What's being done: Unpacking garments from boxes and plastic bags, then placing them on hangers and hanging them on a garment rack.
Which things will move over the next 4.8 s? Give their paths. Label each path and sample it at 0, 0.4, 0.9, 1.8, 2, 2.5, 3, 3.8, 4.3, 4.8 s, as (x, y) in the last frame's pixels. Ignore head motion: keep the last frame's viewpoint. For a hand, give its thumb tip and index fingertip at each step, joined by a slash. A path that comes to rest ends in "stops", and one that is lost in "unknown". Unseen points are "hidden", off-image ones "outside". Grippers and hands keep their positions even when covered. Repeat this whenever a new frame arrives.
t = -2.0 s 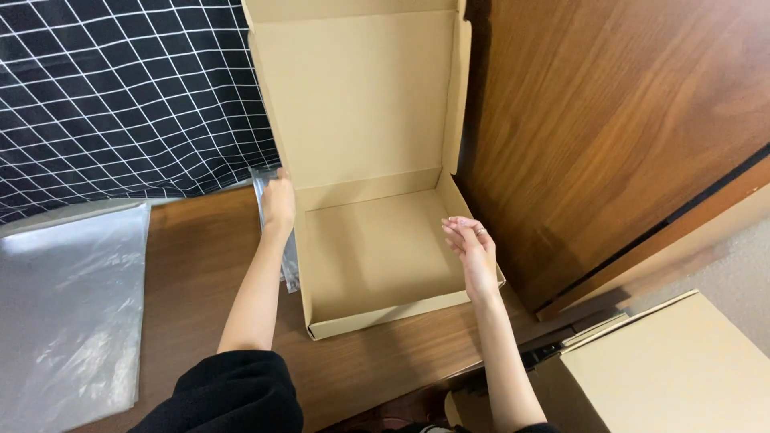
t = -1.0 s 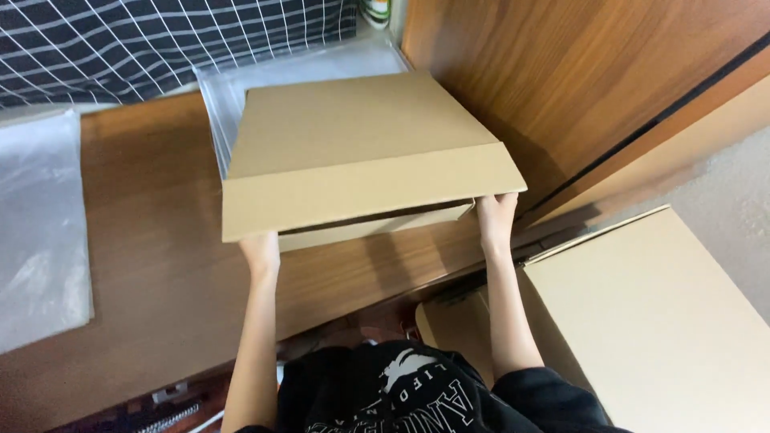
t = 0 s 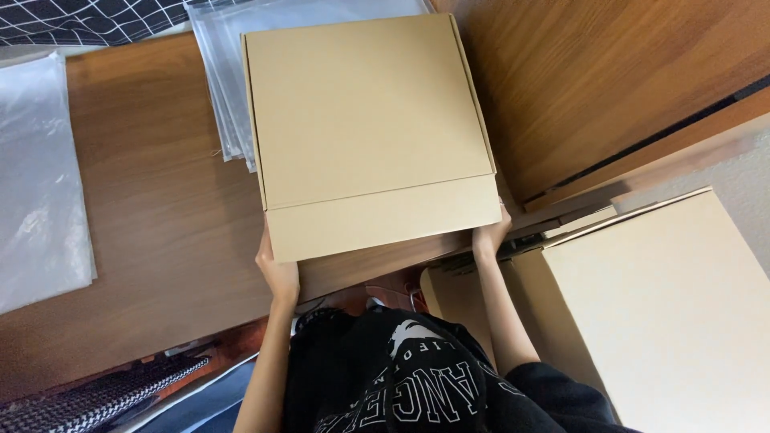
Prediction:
empty brown cardboard mailer box: (368, 127) (366, 127) (367, 121) (367, 121) (366, 110) (338, 188) (418, 262) outside outside outside
left hand: (284, 227)/(266, 209) (263, 235)/(260, 210) (310, 234)/(269, 182) (268, 180)/(264, 185) (265, 199)/(263, 192) (224, 314)/(225, 292) (246, 430)/(247, 394) (661, 392)/(626, 343) (693, 357)/(657, 313) outside
right hand: (484, 202)/(483, 195) (497, 204)/(496, 182) (456, 196)/(487, 154) (485, 167)/(482, 178) (490, 177)/(479, 176) (487, 287)/(474, 261) (587, 407)/(572, 370) outside outside outside

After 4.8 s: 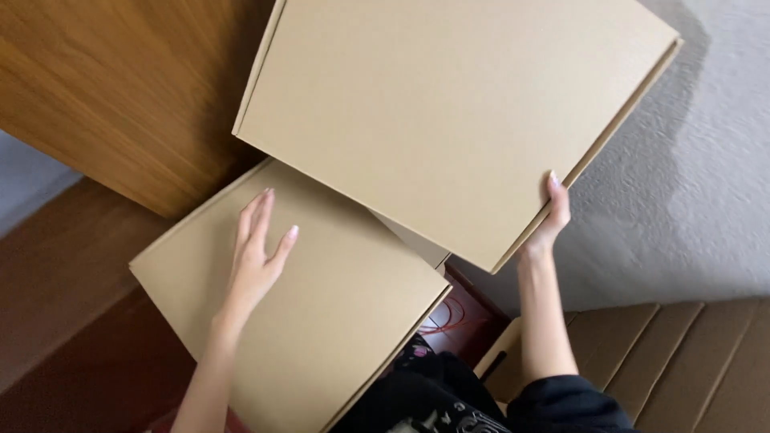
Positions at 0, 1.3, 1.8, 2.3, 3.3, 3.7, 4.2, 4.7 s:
empty brown cardboard mailer box: (448, 102) (445, 175) (425, 196) (418, 201) (414, 203) (420, 199) stops
brown cardboard garment box: (289, 307) (289, 307) (289, 307) (289, 307) (289, 307) (289, 307) (289, 307) (290, 280)
left hand: (293, 233)/(272, 192) (386, 228)/(385, 203) (386, 227)/(384, 202) (388, 226)/(384, 204) (389, 225)/(386, 203) (373, 232)/(370, 210) (258, 298)/(235, 283) (204, 324)/(203, 326)
right hand: (552, 174)/(547, 159) (467, 212)/(477, 236) (433, 220)/(452, 235) (438, 243)/(450, 243) (455, 274)/(453, 247) (447, 240)/(443, 220) (386, 232)/(369, 194) (360, 227)/(353, 192)

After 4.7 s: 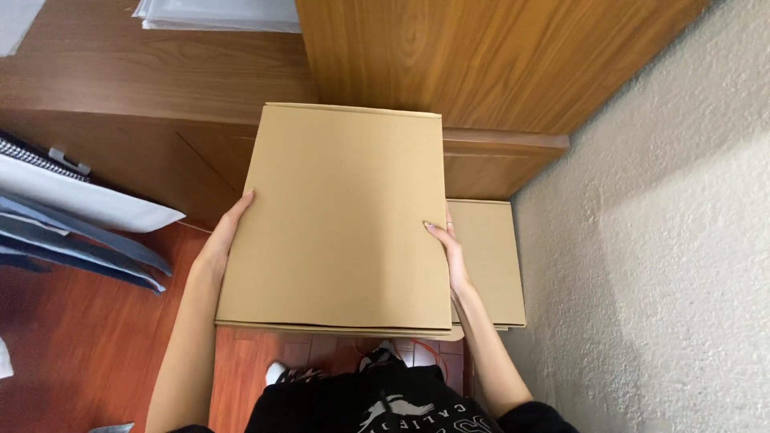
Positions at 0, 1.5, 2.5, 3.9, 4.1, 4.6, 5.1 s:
brown cardboard garment box: (343, 216) outside (134, 19) outside outside outside outside
left hand: (267, 184)/(264, 191) outside outside/(37, 69) outside outside outside outside
right hand: (426, 225)/(444, 199) outside/(111, 186) (207, 63)/(241, 78) outside outside outside outside

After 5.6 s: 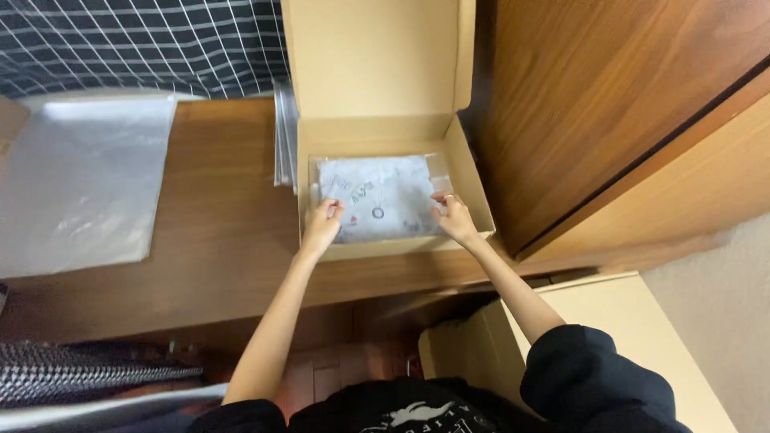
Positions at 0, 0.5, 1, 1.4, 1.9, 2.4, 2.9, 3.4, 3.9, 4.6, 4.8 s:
clear plastic zip bag: (379, 198) (379, 204) (378, 205) (380, 207) (395, 193) (399, 211) (386, 222) (385, 223) (382, 227) (381, 215) (381, 214)
gray doodle-print T-shirt: (377, 198) (377, 204) (376, 205) (379, 207) (394, 193) (396, 208) (384, 212) (378, 213) (374, 215) (373, 208) (377, 205)
left hand: (343, 205)/(341, 205) (353, 242)/(324, 214) (352, 252)/(337, 242) (347, 248)/(337, 241) (341, 216)/(323, 166) (320, 208)/(299, 163) (287, 240)/(294, 237) (306, 252)/(314, 249) (308, 258)/(310, 265) (322, 237)/(320, 255) (297, 229)/(297, 247)
right hand: (431, 209)/(434, 198) (419, 241)/(450, 210) (422, 239)/(457, 208) (426, 221)/(444, 215) (442, 206)/(459, 175) (478, 195)/(496, 161) (502, 228)/(494, 244) (449, 234)/(477, 212) (308, 270)/(314, 267) (381, 254)/(389, 255) (437, 243)/(445, 244)

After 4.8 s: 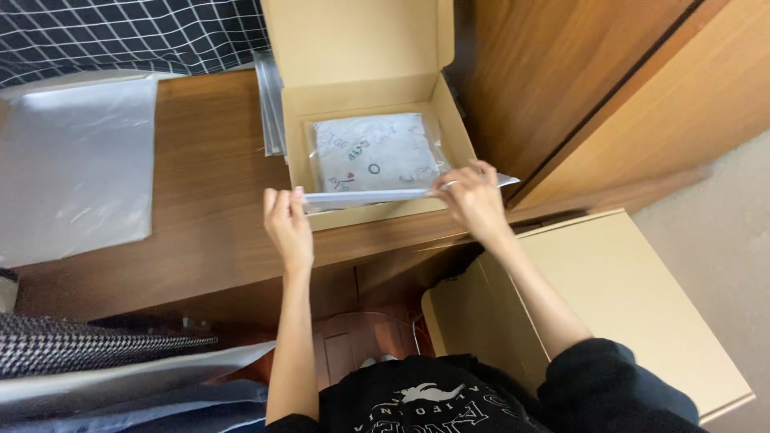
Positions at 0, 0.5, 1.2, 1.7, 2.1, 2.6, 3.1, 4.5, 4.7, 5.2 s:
clear plastic zip bag: (378, 162) (384, 162) (384, 163) (392, 162) (389, 163) (394, 174) (381, 169) (424, 138) (420, 143) (335, 130)
gray doodle-print T-shirt: (373, 153) (379, 151) (383, 151) (380, 148) (377, 146) (378, 157) (378, 165) (393, 139) (406, 142) (553, 104)
left hand: (297, 189)/(299, 207) (298, 186)/(297, 199) (373, 186)/(374, 194) (379, 182)/(376, 191) (371, 180)/(367, 185) (368, 154)/(364, 162) (331, 145)/(330, 147) (324, 96)/(319, 106) (305, 99)/(308, 120) (206, 121)/(216, 123)
right hand: (433, 192)/(441, 192) (503, 179)/(511, 181) (505, 187)/(511, 188) (407, 195)/(405, 196) (385, 177)/(395, 180) (382, 195)/(387, 195) (378, 207)/(370, 165) (406, 121)/(393, 119) (428, 116)/(413, 115) (563, 108)/(582, 76)

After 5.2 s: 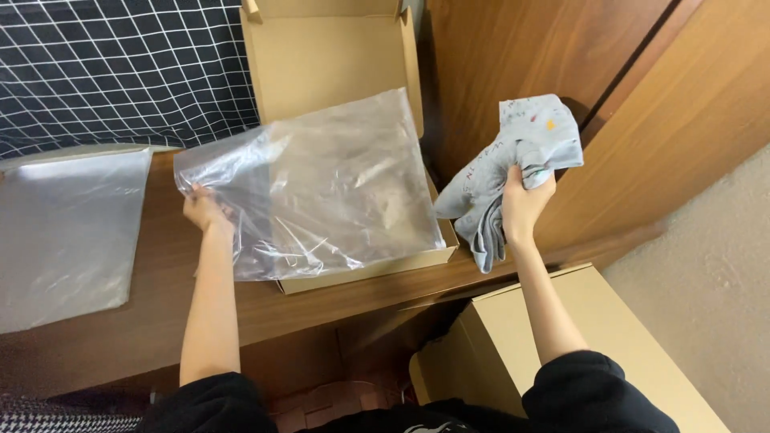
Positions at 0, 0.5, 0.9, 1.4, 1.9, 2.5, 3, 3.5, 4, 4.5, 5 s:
clear plastic zip bag: (319, 192) (308, 203) (313, 208) stops
gray doodle-print T-shirt: (508, 168) (423, 218) (333, 280) (183, 379) outside outside hidden hidden outside outside outside
left hand: (196, 187)/(206, 188) (257, 194)/(219, 191) (314, 257)/(266, 209) (123, 384)/(101, 395) outside unknown
right hand: (516, 172)/(529, 146) (434, 205)/(438, 162) (318, 241)/(318, 240) (261, 348)/(229, 310) outside outside unknown

